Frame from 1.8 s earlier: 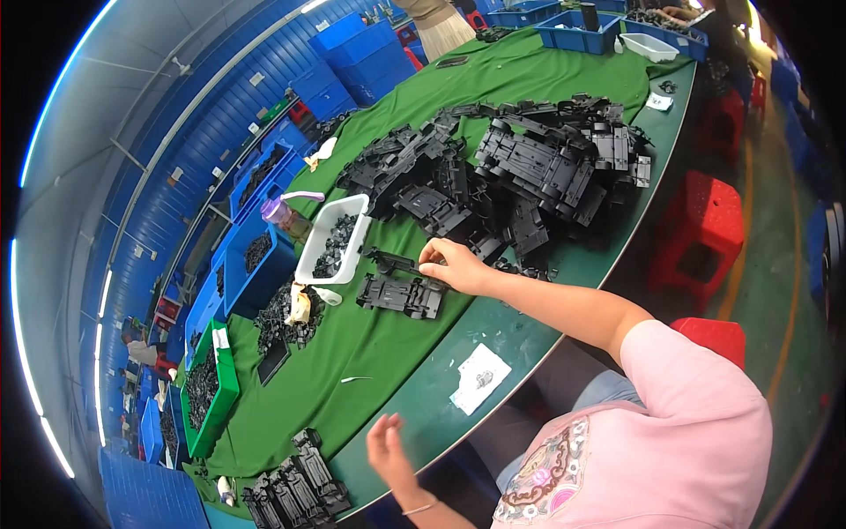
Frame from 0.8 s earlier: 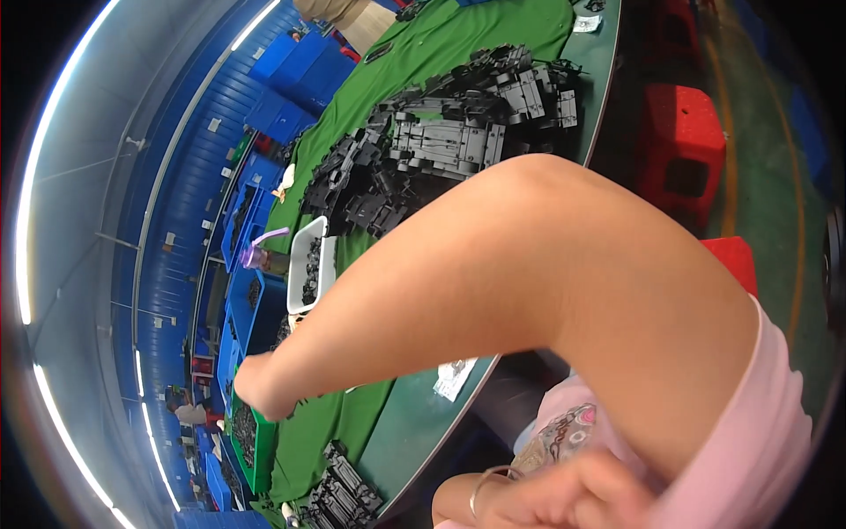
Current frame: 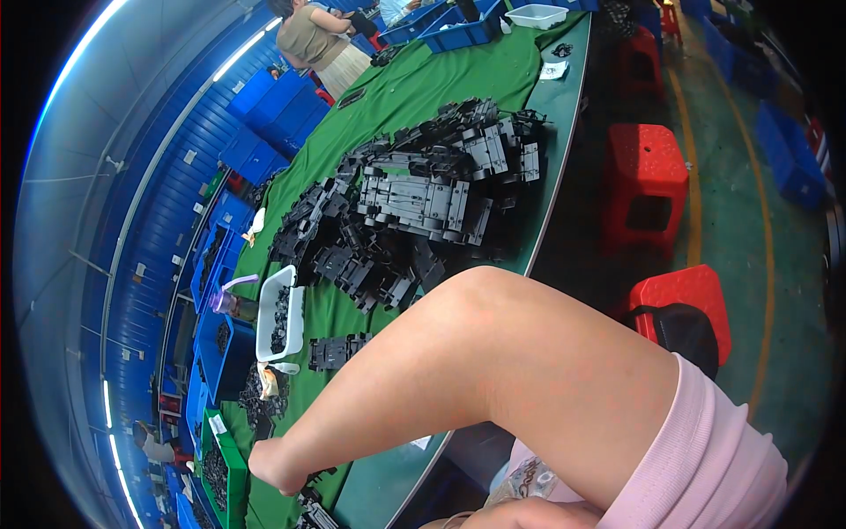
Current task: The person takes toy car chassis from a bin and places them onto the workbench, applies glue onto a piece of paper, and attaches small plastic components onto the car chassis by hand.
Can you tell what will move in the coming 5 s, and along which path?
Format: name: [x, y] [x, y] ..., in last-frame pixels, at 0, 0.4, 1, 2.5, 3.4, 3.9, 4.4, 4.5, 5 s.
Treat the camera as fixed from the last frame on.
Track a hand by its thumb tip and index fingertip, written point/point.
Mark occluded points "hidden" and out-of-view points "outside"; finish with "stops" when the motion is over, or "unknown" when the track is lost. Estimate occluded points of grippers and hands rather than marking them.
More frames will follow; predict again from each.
black toy car chassis: hidden [324, 477] [395, 446] [468, 462] [432, 481] stops
small black plastic component: hidden hidden hidden hidden [449, 400] [439, 399] stops
left hand: outside [525, 500]/[535, 477] [435, 476]/[420, 438] [431, 443]/[461, 420] [451, 470]/[452, 452] [455, 466]/[457, 454] unknown
right hand: [292, 489]/[289, 474] [304, 487]/[299, 470] [462, 451]/[454, 437] [448, 388]/[452, 384] [449, 396]/[444, 395] [445, 395]/[438, 392] [438, 400]/[430, 398] stops

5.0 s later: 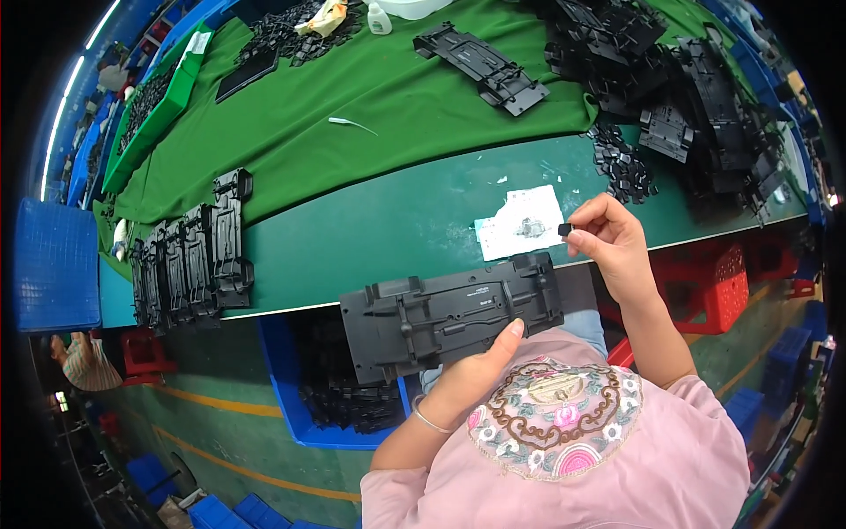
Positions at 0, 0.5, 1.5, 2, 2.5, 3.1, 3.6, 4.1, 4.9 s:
black toy car chassis: [452, 315] [476, 332] [485, 343] [464, 327] [463, 326] [448, 323] [442, 324] [454, 281] [457, 294]
small black plastic component: [564, 230] [565, 267] [552, 272] hidden hidden hidden hidden hidden hidden
small black plastic component: hidden hidden hidden hidden [609, 176] [538, 225] [535, 218] [573, 257] [551, 282]
left hand: [517, 326]/[512, 309] [549, 333]/[524, 265] [546, 331]/[523, 266] [540, 331]/[509, 267] [532, 333]/[504, 273] [516, 326]/[488, 273] [510, 327]/[486, 274] [523, 273]/[472, 212] [542, 276]/[493, 206]
right hand: [571, 236]/[576, 224] [570, 279]/[576, 262] [561, 283]/[563, 269] [618, 225]/[618, 210] [612, 187]/[617, 184] [551, 232]/[546, 222] [554, 224]/[549, 216] [581, 266]/[583, 249] [563, 289]/[566, 277]

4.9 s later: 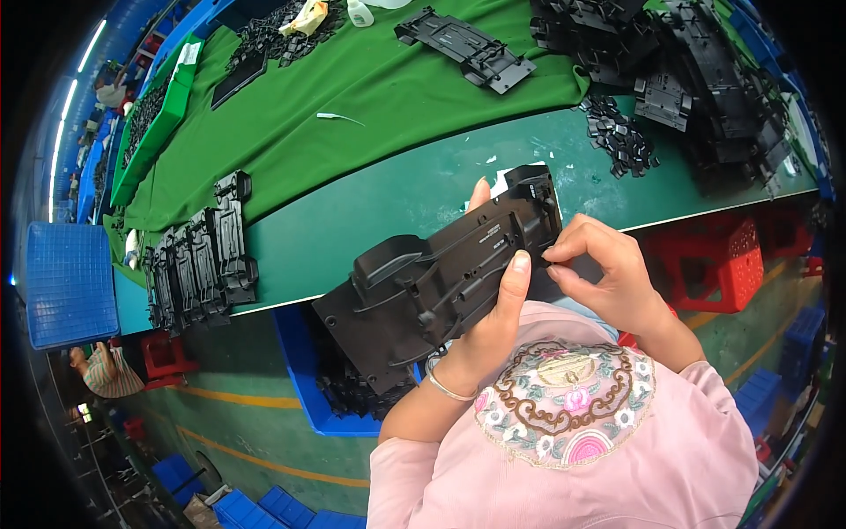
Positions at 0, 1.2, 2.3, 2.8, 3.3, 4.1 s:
black toy car chassis: [439, 278] [317, 224] [270, 234] stops
black toy car chassis: [465, 48] [465, 48] [471, 36] [457, 228] [548, 271] [448, 255]
left hand: [528, 256]/[475, 188] [314, 204]/[326, 182] [356, 178]/[369, 156] [489, 227]/[494, 165] [506, 252]/[551, 252] [510, 270]/[492, 220]
right hand: [557, 269]/[558, 256] [579, 195]/[573, 160] [525, 83]/[523, 57] [542, 310]/[538, 242] [583, 226]/[579, 183] [652, 172]/[659, 167]

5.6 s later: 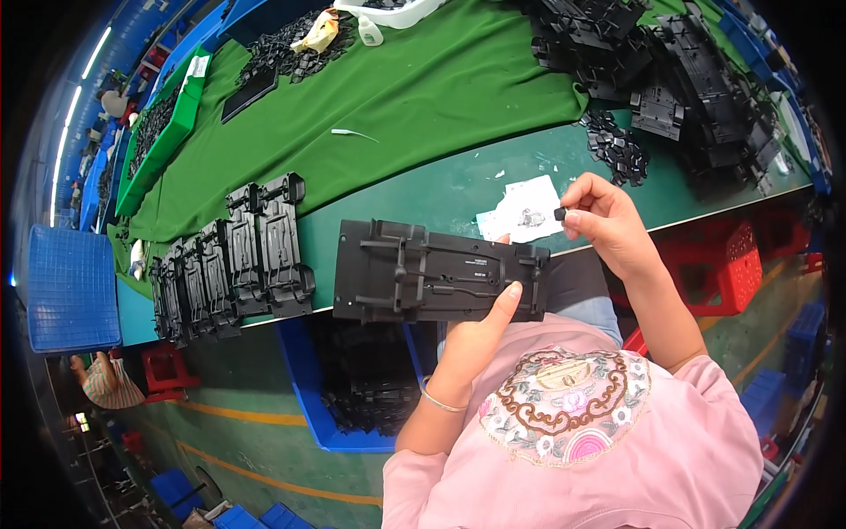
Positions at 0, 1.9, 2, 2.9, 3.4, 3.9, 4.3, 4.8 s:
black toy car chassis: [442, 275] [479, 314] [479, 314] [464, 290] [455, 277] [434, 283] [406, 288] [408, 287]
small black plastic component: [559, 213] [555, 247] [554, 247] [549, 250] hidden hidden hidden hidden
small black plastic component: hidden hidden hidden hidden hidden [624, 177] [542, 215] [534, 214]
left hand: [520, 289]/[505, 244] [553, 294]/[521, 227] [553, 293]/[521, 227] unknown
right hand: [567, 218]/[567, 206] [561, 256]/[570, 244] [561, 256]/[570, 244] [556, 257]/[564, 248] [622, 192]/[624, 184] [627, 183]/[634, 179] [553, 218]/[550, 209] [547, 213]/[544, 208]

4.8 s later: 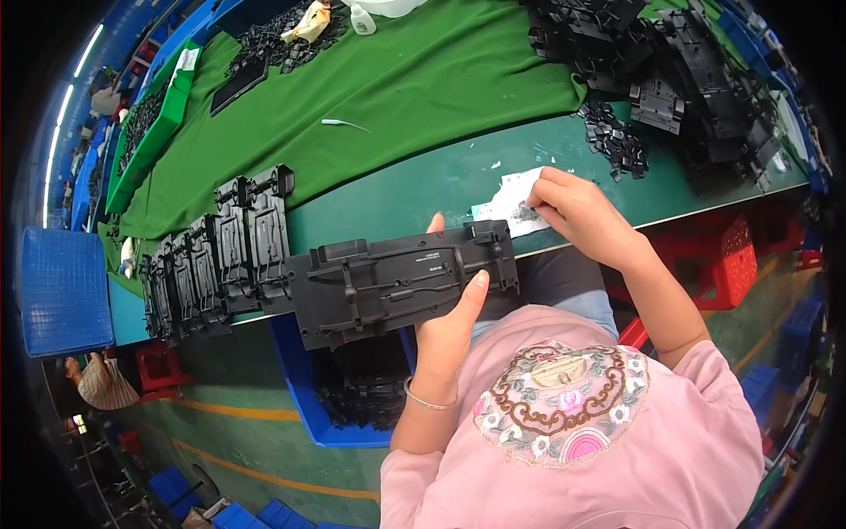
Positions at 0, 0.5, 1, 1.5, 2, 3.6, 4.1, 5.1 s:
black toy car chassis: [402, 282] [411, 270] [429, 271] [437, 284] [443, 293] [279, 231] [177, 281] [174, 285]
small black plastic component: [531, 206] [561, 201] [535, 273] [528, 273] hidden hidden hidden hidden
left hand: [485, 275]/[440, 222] [487, 264]/[463, 215] [494, 251]/[487, 206] [521, 257]/[498, 201] [529, 259]/[498, 200] [291, 285]/[237, 249] [201, 295]/[170, 300] [354, 300]/[353, 285]
right hand: [546, 205]/[542, 200] [571, 204]/[568, 196] [545, 283]/[549, 265] [541, 282]/[544, 268] [544, 284]/[546, 262] [546, 211]/[529, 210] [627, 80]/[632, 48] [655, 17]/[649, 14]

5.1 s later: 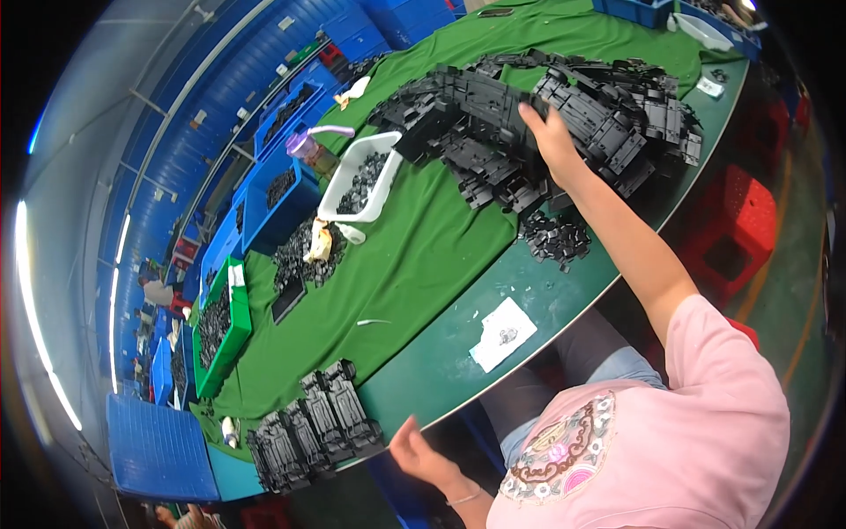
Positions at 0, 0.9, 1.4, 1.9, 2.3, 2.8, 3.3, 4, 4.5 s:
black toy car chassis: [486, 101] [470, 389] [533, 362] [485, 393] [466, 392] [466, 414] [470, 416] [479, 407] [484, 412]
small black plastic component: hidden hidden hidden hidden hidden [518, 318] [507, 323] [520, 324] [522, 347]
left hand: [414, 433]/[411, 424] [471, 384]/[475, 352] [500, 335]/[547, 345] [532, 388]/[530, 366] [480, 395]/[471, 377] [492, 408]/[483, 394] [500, 405]/[500, 393] [523, 394]/[517, 384] [530, 389]/[525, 381]
right hand: [516, 115]/[515, 109] [537, 242]/[537, 233] [532, 274]/[533, 272] [521, 305]/[526, 303] [535, 301]/[524, 304] [528, 320]/[522, 314] [519, 321]/[511, 318] [525, 325]/[524, 314] [531, 351]/[526, 342]

